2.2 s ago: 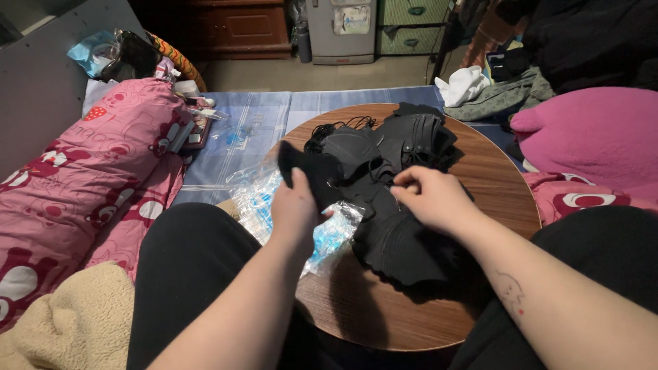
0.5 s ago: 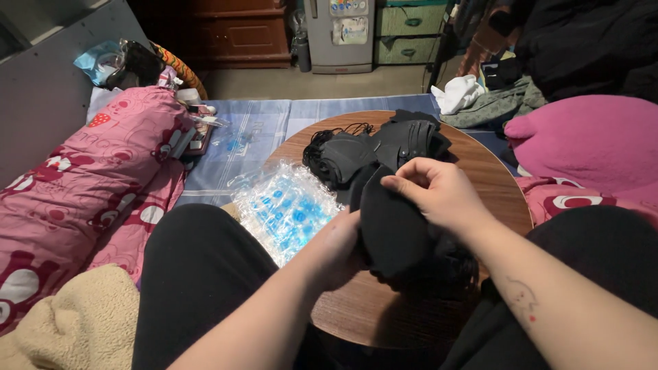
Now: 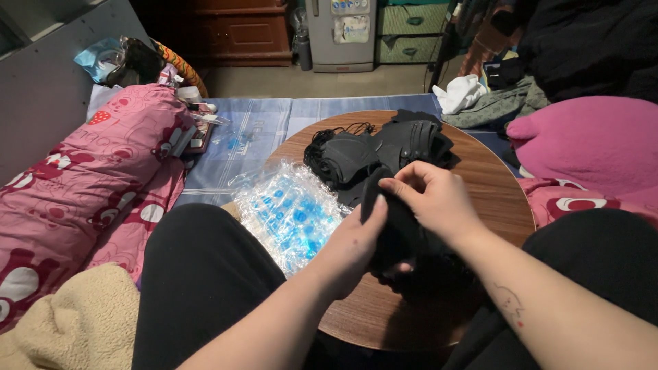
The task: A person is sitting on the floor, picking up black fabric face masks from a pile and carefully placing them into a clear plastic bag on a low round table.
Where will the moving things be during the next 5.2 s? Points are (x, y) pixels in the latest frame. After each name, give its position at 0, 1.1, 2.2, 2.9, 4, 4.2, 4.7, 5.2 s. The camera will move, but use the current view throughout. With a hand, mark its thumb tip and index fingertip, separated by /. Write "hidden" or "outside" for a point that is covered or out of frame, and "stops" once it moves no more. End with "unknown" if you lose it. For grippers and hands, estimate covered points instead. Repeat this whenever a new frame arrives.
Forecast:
stack of black face masks: (374, 200) (380, 212) (325, 174) (313, 181) (368, 194) (371, 203) (386, 221) (387, 226)
black face mask: hidden hidden (407, 262) (403, 248) (396, 224) (398, 230) hidden hidden
left hand: (378, 190)/(393, 205) (379, 213)/(374, 195) (322, 179)/(326, 177) (295, 168)/(307, 178) (359, 170)/(395, 199) (382, 186)/(397, 209) (374, 187)/(385, 214) (382, 201)/(389, 228)
right hand: (386, 183)/(394, 188) (377, 195)/(374, 166) (390, 243)/(408, 209) (405, 278)/(407, 234) (391, 172)/(398, 172) (384, 177)/(393, 178) (390, 173)/(379, 172) (386, 188)/(369, 180)

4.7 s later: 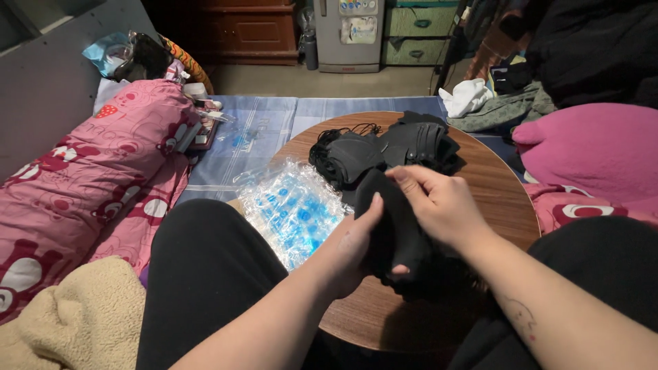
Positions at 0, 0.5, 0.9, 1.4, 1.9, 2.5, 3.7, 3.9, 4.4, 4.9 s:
stack of black face masks: (391, 221) (392, 227) (362, 187) (370, 209) (376, 208) (369, 196) (380, 205) (377, 204) stops
left hand: (381, 187)/(390, 214) (388, 201)/(393, 228) (334, 167)/(348, 187) (372, 183)/(377, 207) (370, 187)/(380, 206) (353, 178)/(363, 197) (377, 204)/(376, 214) (373, 211)/(374, 217) (371, 222)/(373, 224) (371, 224)/(372, 224)
right hand: (396, 173)/(386, 172) (392, 188)/(375, 179) (404, 195)/(402, 198) (408, 166)/(392, 164) (389, 200)/(383, 173) (414, 165)/(406, 165) (403, 196)/(385, 168) (381, 195)/(386, 169) (373, 191)/(376, 188) (374, 207)/(367, 188)

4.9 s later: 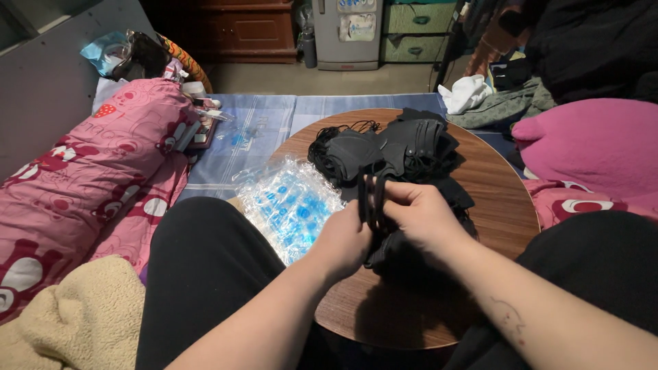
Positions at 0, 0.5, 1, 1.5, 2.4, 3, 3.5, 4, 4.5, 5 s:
stack of black face masks: (373, 203) (378, 206) (380, 206) (392, 213) (398, 205) (389, 202) (354, 176) (367, 195) (376, 196) (377, 202)
left hand: (369, 220)/(371, 220) (367, 234)/(360, 226) (353, 235)/(359, 198) (358, 231)/(387, 205) (383, 206)/(400, 190) (381, 186)/(382, 198) (335, 169)/(341, 182) (353, 179)/(361, 191) (354, 198)/(366, 179) (359, 189)/(368, 186)
right hand: (373, 204)/(365, 185) (371, 199)/(381, 185) (384, 203)/(389, 200) (407, 199)/(407, 197) (420, 191)/(414, 186) (412, 191)/(405, 191) (395, 197)/(384, 179) (378, 191)/(381, 157) (372, 189)/(382, 177) (376, 190)/(382, 193)

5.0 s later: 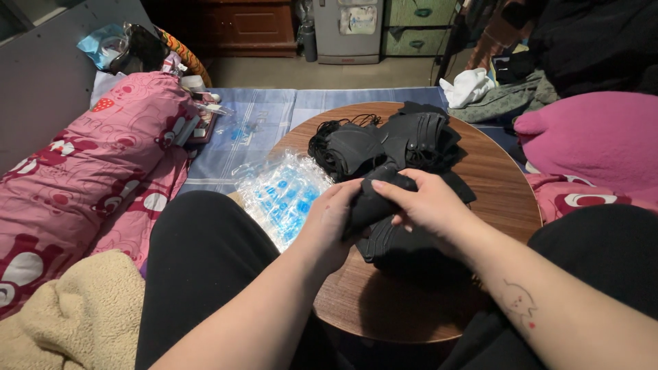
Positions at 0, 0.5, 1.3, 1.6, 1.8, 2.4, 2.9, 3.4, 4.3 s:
stack of black face masks: (376, 197) (378, 198) (392, 183) (391, 216) (390, 223) (390, 220) (392, 208) (462, 178) (397, 201)
left hand: (358, 183)/(368, 181) (368, 179)/(372, 196) (349, 192)/(354, 198) (322, 202)/(329, 199) (322, 203)/(328, 199) (323, 203)/(329, 200) (323, 202)/(329, 199) (326, 199)/(338, 194) (376, 209)/(373, 215)
right hand: (376, 185)/(382, 188) (382, 183)/(387, 179) (405, 176)/(412, 174) (402, 205)/(416, 203) (398, 217)/(421, 209) (401, 216)/(411, 213) (405, 201)/(425, 197) (492, 163)/(475, 160) (431, 164)/(431, 144)

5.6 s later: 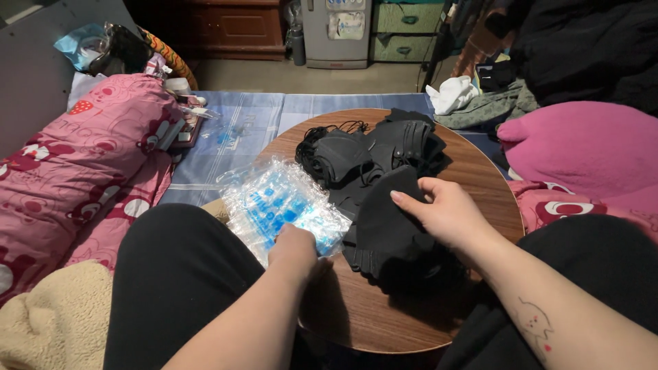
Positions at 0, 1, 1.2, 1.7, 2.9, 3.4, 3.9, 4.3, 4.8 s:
stack of black face masks: (393, 218) (380, 221) (375, 225) (373, 219) (421, 217) (378, 221) (387, 225) (398, 221) (398, 202)
clear plastic bag: (288, 209) (330, 175) (328, 174) (352, 187) (363, 177) (368, 175) (377, 187) (397, 186) (390, 186)
left hand: (316, 257)/(295, 240) (316, 169)/(334, 161) (311, 166)/(330, 155) (362, 211)/(376, 199) (314, 159)/(327, 158) (361, 188)/(368, 182) (363, 194)/(373, 190) (375, 197)/(388, 178) (367, 191)/(384, 175)
right hand: (390, 199)/(396, 202) (385, 193)/(381, 188) (379, 199)/(375, 193) (382, 193)/(382, 195) (419, 193)/(434, 182) (374, 221)/(376, 211) (383, 219)/(381, 215) (397, 208)/(388, 196) (419, 189)/(414, 189)

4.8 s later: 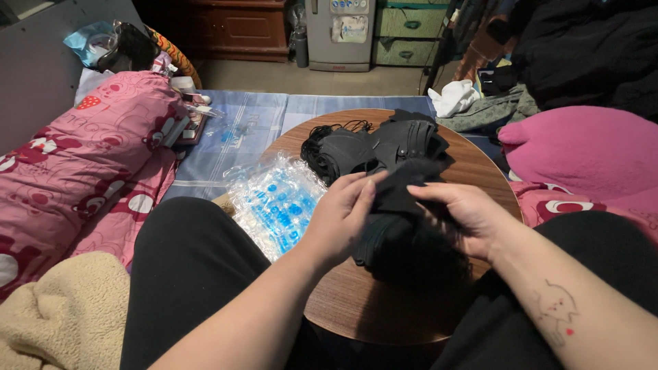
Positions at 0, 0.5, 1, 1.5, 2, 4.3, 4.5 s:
stack of black face masks: (401, 200) (426, 229) (416, 201) (388, 194) (391, 173) hidden hidden
clear plastic bag: (396, 183) (388, 190) (432, 197) (405, 204) (391, 168) hidden hidden
left hand: (373, 187)/(390, 173) (416, 220)/(430, 204) (395, 180)/(397, 160) (385, 202)/(377, 211) (385, 215)/(379, 171) (349, 210)/(352, 208) (348, 212)/(350, 211)
right hand: (422, 188)/(417, 188) (407, 200)/(410, 202) (417, 181)/(418, 178) (395, 204)/(400, 190) (376, 187)/(374, 191) unknown

